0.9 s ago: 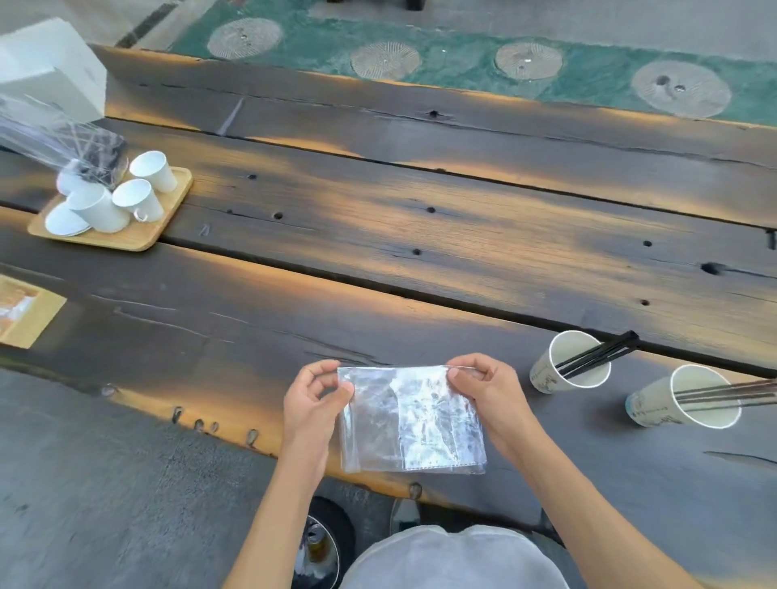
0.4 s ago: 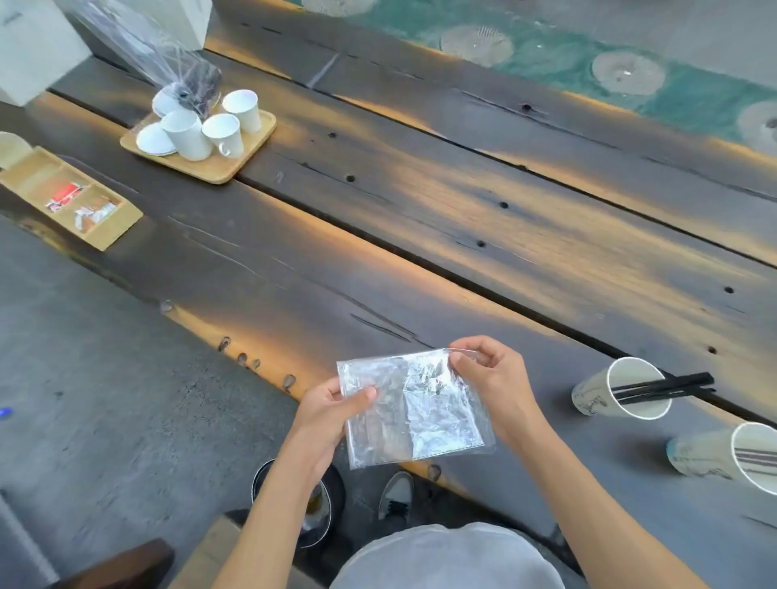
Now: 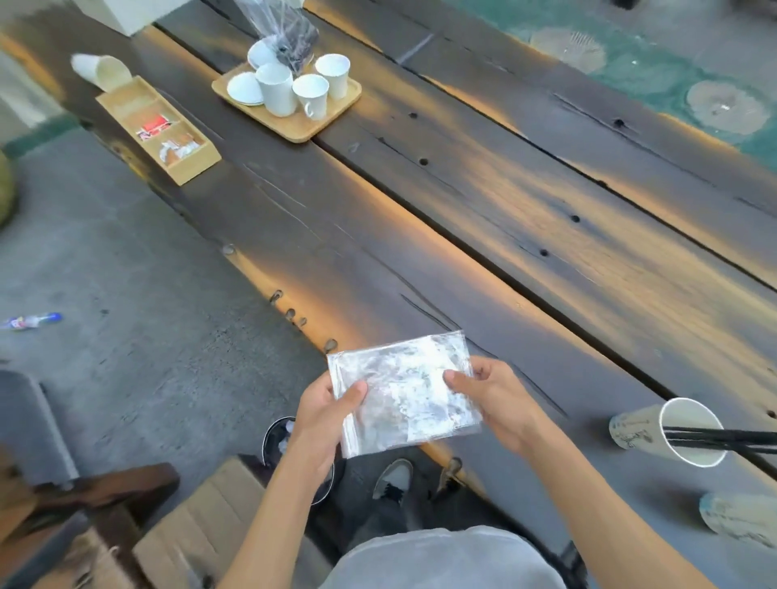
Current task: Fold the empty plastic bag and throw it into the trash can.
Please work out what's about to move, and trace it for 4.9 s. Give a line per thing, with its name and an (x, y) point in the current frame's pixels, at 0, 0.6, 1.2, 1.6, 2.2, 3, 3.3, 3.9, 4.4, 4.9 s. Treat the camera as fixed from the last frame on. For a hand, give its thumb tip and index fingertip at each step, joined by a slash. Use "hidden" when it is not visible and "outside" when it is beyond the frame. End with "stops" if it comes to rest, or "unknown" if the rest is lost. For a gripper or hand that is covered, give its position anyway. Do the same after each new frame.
clear plastic bag: (404, 393) (318, 423) (327, 469) (316, 457) (298, 462) (298, 462) hidden hidden hidden hidden
left hand: (364, 385)/(368, 373) (291, 483)/(292, 486) (320, 514)/(324, 519) (321, 495)/(323, 494) (318, 489)/(324, 489) (181, 344)/(111, 323) (284, 220)/(190, 146) outside outside outside/(751, 355)
right hand: (443, 376)/(437, 377) (344, 411)/(348, 414) (338, 437)/(335, 443) (321, 424)/(317, 429) (304, 428)/(299, 428) (202, 315)/(214, 255) (316, 199)/(354, 105) outside outside outside

